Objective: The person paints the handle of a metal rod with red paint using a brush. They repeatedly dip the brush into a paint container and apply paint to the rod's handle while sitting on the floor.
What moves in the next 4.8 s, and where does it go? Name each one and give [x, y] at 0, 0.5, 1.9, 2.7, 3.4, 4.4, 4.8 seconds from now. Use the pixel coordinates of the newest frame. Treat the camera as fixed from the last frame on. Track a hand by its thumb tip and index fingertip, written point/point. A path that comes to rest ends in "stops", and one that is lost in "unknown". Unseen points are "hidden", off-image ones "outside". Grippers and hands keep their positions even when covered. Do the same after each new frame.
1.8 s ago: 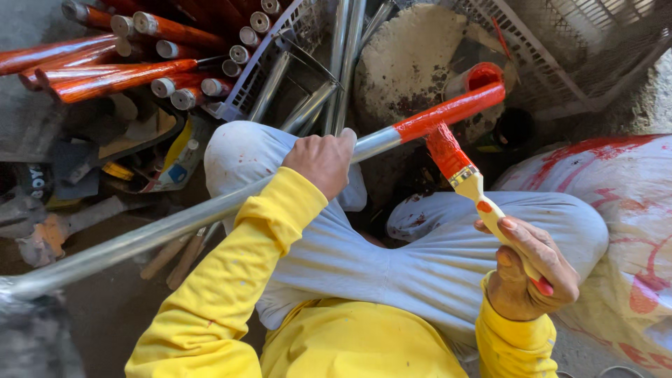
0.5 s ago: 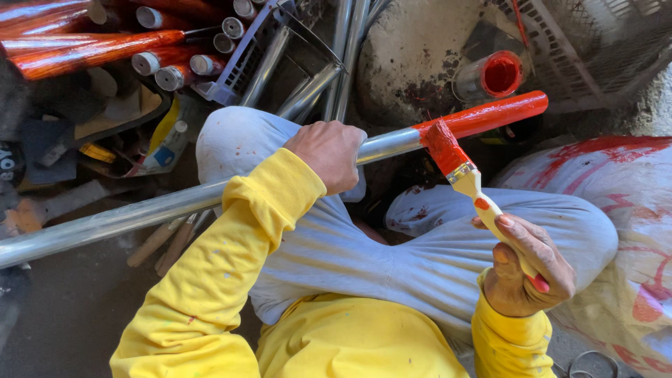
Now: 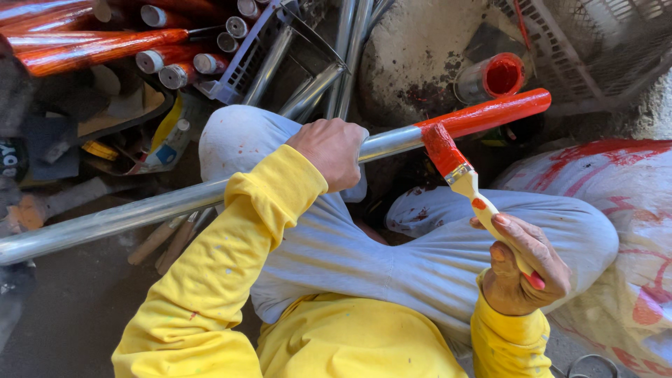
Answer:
metal shovel with red handle: [262, 182] [267, 177] [295, 189] [274, 202] [264, 201] [261, 202] [259, 201]
paintbrush with cream handle: [477, 202] [473, 210] [572, 236] [577, 206] [533, 173] [516, 170] [511, 171]
left hand: [344, 163]/[351, 154] [341, 160]/[352, 153] [346, 168]/[348, 157] [342, 175]/[344, 173] [343, 174]/[346, 163] stops
right hand: [495, 246]/[499, 222] [491, 254]/[493, 229] [641, 294]/[634, 270] [666, 256]/[622, 241] [609, 189]/[592, 184] [575, 178]/[551, 171] [567, 175]/[546, 171]

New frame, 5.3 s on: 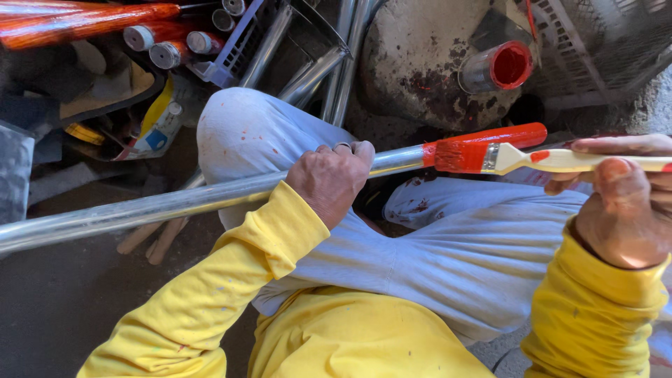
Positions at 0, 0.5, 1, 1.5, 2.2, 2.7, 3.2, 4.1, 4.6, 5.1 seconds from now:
metal shovel with red handle: [262, 188] [264, 188] [261, 194] [283, 168] [286, 170] [282, 169] [280, 169] [277, 169] [272, 168] [268, 168]
paintbrush with cream handle: [546, 160] [592, 164] [617, 187] [647, 181] [594, 168] [578, 166] [572, 161] [573, 161] [570, 147] [661, 138]
left hand: [349, 162]/[352, 152] [351, 162]/[353, 148] [350, 171]/[352, 165] [362, 144]/[366, 129] [357, 148]/[356, 150] [356, 146]/[356, 147] [357, 144]/[357, 149] [357, 146]/[356, 149] [357, 146]/[356, 149] [356, 150]/[357, 141]
right hand: [618, 166]/[588, 162] outside/[635, 178] outside/[650, 214] outside/[664, 218] outside/[638, 192] outside/[625, 179] [666, 178]/[619, 178] [670, 182]/[624, 175] outside/[627, 164] outside

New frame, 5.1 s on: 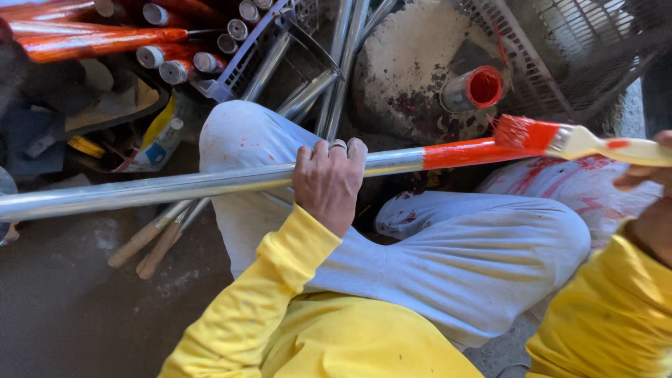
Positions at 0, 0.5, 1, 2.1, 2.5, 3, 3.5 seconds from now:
metal shovel with red handle: [271, 176] [259, 181] [274, 190] [267, 193] [263, 193] [256, 193] [304, 189]
paintbrush with cream handle: [611, 147] [635, 177] [579, 164] [518, 149] [513, 147] [544, 157] [562, 201]
left hand: [351, 160]/[351, 152] [341, 167]/[347, 160] [350, 168]/[349, 163] [349, 169]/[347, 166] stops
right hand: [664, 165]/[625, 164] outside/[640, 198] [663, 186]/[620, 182] [576, 142]/[551, 142] [562, 134]/[539, 136] [614, 159]/[583, 162] [660, 216]/[609, 208]

